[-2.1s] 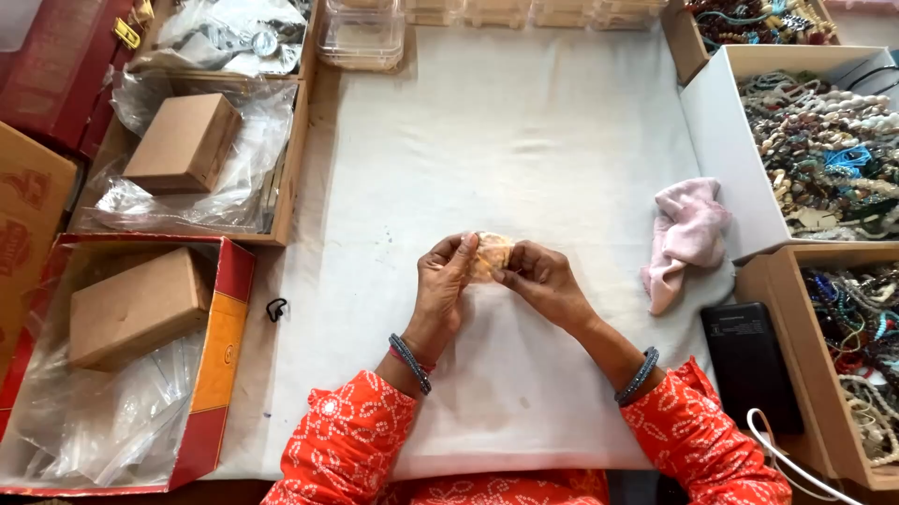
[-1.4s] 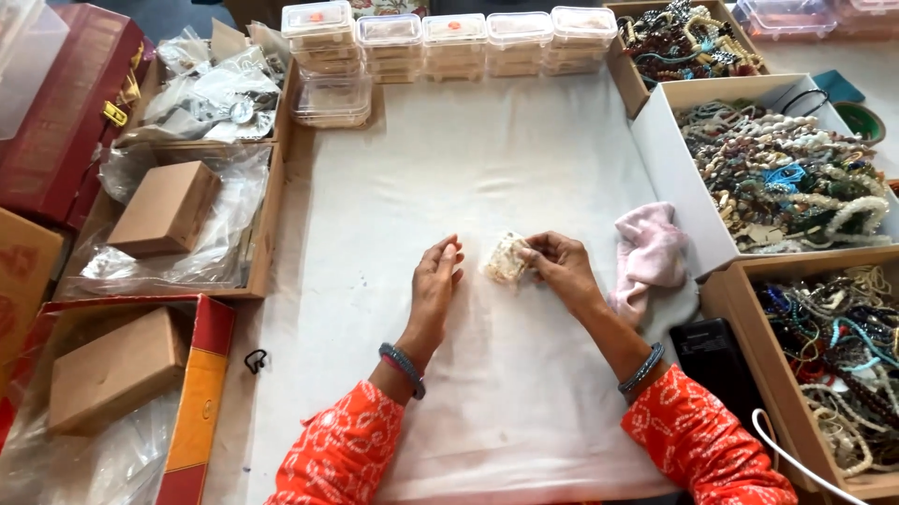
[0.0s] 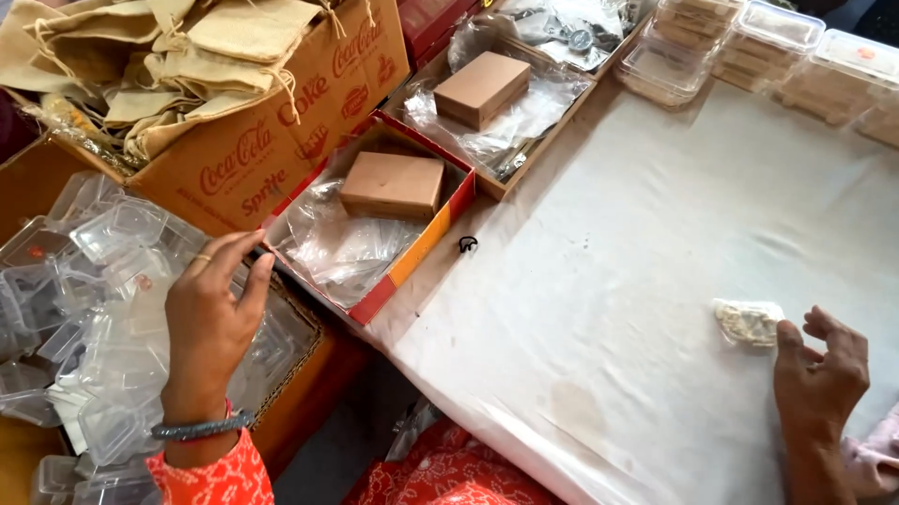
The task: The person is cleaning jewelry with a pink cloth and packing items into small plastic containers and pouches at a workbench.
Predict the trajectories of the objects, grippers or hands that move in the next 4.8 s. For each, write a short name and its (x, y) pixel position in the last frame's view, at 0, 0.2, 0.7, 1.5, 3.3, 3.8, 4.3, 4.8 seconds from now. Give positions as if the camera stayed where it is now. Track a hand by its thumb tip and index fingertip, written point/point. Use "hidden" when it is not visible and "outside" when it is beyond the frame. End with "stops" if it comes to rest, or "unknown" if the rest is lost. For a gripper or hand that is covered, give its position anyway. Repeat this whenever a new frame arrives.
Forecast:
left hand: (270, 256)/(261, 233) (206, 255)/(190, 241) (190, 58)/(183, 37) unknown
right hand: (783, 331)/(813, 323) (791, 333)/(810, 326) (796, 332)/(812, 324) (791, 340)/(807, 333) (794, 349)/(806, 340) (787, 349)/(798, 339) (790, 349)/(801, 341) (795, 358)/(805, 346)

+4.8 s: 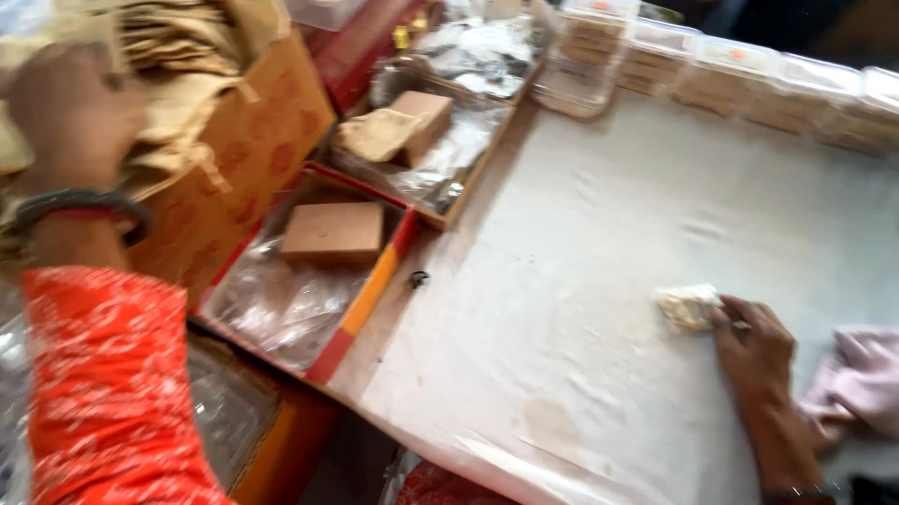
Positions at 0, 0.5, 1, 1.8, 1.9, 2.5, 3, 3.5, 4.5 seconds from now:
small plastic packet of jewelry: (687, 309) (687, 309) (687, 309) (687, 309) (687, 309) (687, 309) (687, 309) (687, 309) (749, 300)
beige drawstring pouch: (49, 35) (505, 100) (640, 270) (639, 279) (639, 279) (658, 289) (668, 315) (650, 308) (649, 300)
left hand: (143, 87)/(118, 78) (493, 145)/(498, 152) (604, 260)/(624, 257) (659, 305)/(651, 302) (658, 305)/(652, 303) (645, 309)/(640, 310) (672, 361)/(689, 269) (653, 331)/(668, 266) (655, 324)/(659, 256)
right hand: (718, 312)/(722, 298) (736, 297)/(740, 286) (684, 309)/(666, 294) (650, 322)/(658, 299) (651, 322)/(658, 298) (686, 315)/(698, 310) (675, 320)/(685, 322) (747, 295)/(759, 292) (759, 315)/(789, 310)

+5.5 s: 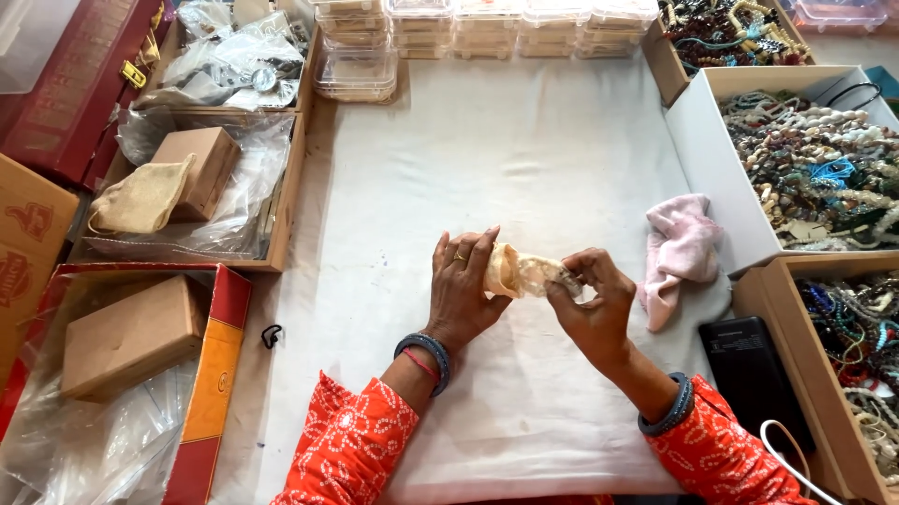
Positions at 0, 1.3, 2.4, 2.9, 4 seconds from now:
small plastic packet of jewelry: (542, 276) (522, 275) (531, 261) hidden hidden
beige drawstring pouch: (500, 269) (496, 271) (484, 255) (487, 271) (512, 264)
left hand: (517, 289)/(497, 225) (534, 298)/(515, 230) (514, 291)/(508, 297) (526, 301)/(514, 312) (459, 241)/(443, 216)
right hand: (550, 279)/(568, 265) (521, 277)/(533, 268) (529, 269)/(529, 262) (520, 279)/(511, 265) (542, 269)/(535, 262)

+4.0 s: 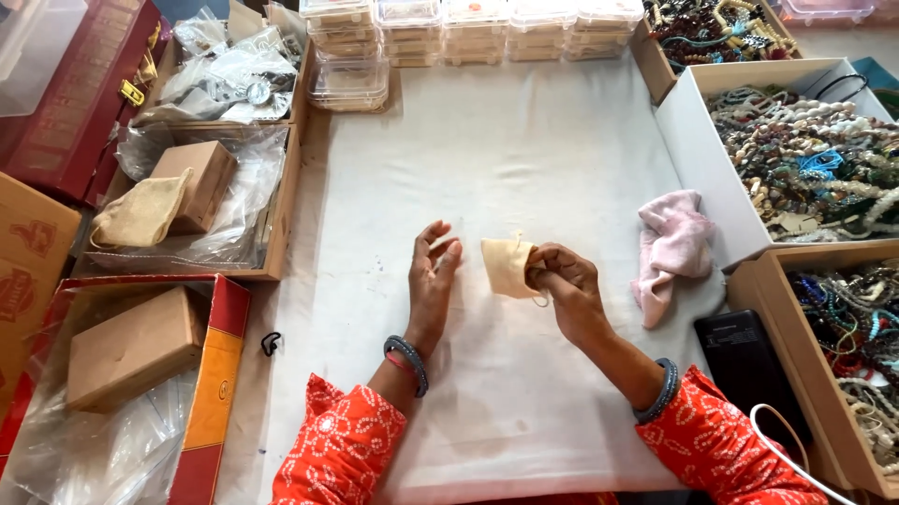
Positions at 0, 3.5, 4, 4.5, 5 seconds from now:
beige drawstring pouch: (510, 267) (590, 198) (609, 199) stops
clear hinged plastic container: hidden (10, 354) (508, 241) (515, 237) (507, 228)
pink cloth: (673, 247) (673, 247) (663, 271) (668, 253) (477, 251)
left hand: (456, 245)/(440, 222) (217, 469)/(189, 466) (479, 275)/(465, 271) (482, 278)/(469, 242) (457, 259)/(447, 233)
right hand: (539, 272)/(532, 264) (605, 213)/(613, 198) (643, 225)/(669, 189) (663, 231)/(659, 211) (482, 282)/(485, 259)

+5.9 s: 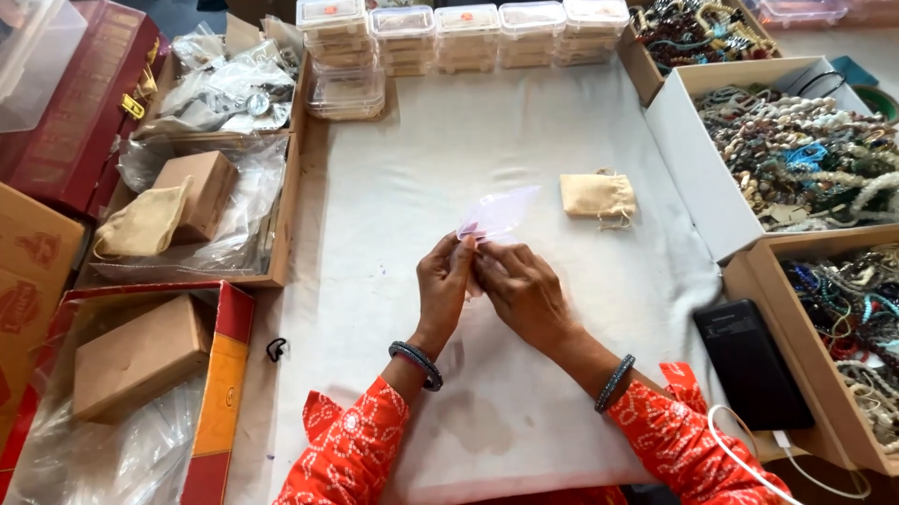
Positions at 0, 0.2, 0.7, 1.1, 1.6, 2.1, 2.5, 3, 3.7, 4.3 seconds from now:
clear hinged plastic container: (492, 224) (485, 223) (484, 242) (483, 241) (448, 239) (480, 261) (488, 256) (489, 265) stops
pink cloth: (479, 262) (492, 256) (501, 247) (493, 250) (543, 249) (573, 219) (486, 252) (485, 262) (489, 266) (498, 256)
left hand: (469, 241)/(479, 231) (469, 244)/(473, 232) (483, 254)/(486, 223) (478, 252)/(484, 228) (420, 228)/(436, 212) (436, 230)/(448, 215) (469, 250)/(488, 226) (458, 243)/(477, 221) (458, 245)/(476, 230) (470, 251)/(482, 229)
right hand: (484, 276)/(476, 255) (502, 260)/(499, 247) (488, 263)/(492, 252) (486, 279)/(493, 275) (544, 236)/(541, 221) (564, 234)/(561, 202) (498, 277)/(485, 248) (509, 275)/(495, 255) (509, 277)/(491, 266) (511, 276)/(503, 263)

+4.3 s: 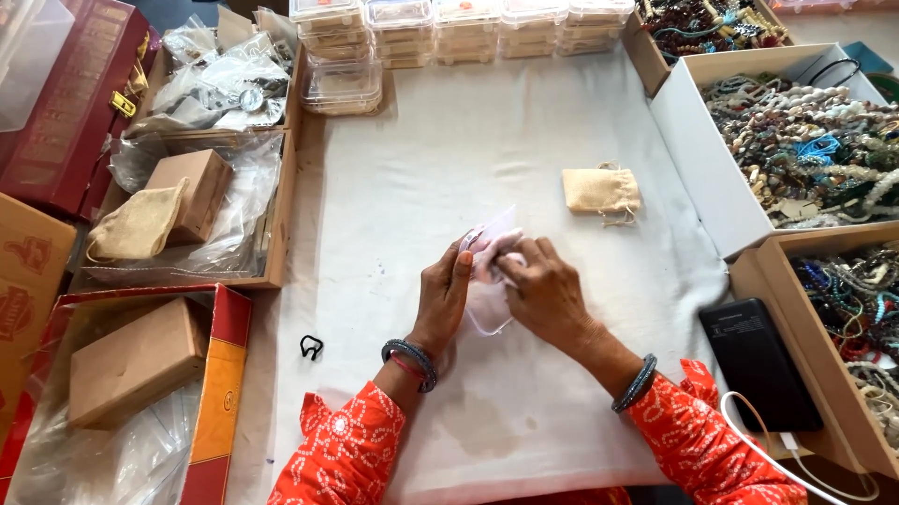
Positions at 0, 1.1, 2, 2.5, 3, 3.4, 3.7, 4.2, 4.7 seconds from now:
clear hinged plastic container: (490, 268) (484, 250) (480, 235) (488, 244) (484, 240) (496, 247) (452, 232) (465, 247) (471, 251)
pink cloth: (494, 255) (484, 264) (481, 269) (488, 288) (486, 292) (498, 296) (476, 309) (496, 290) (503, 289)
left hand: (466, 252)/(478, 229) (461, 253)/(481, 234) (469, 254)/(466, 222) (483, 262)/(482, 225) (474, 256)/(476, 224) (488, 266)/(489, 225) (434, 236)/(443, 218) (444, 236)/(469, 220) (452, 241)/(468, 219)
right hand: (508, 276)/(500, 262) (489, 282)/(473, 254) (474, 298)/(464, 269) (482, 290)/(486, 267) (478, 308)/(471, 294) (498, 277)/(494, 267) (491, 291)/(482, 283) (525, 240)/(493, 236) (535, 237)/(504, 234)

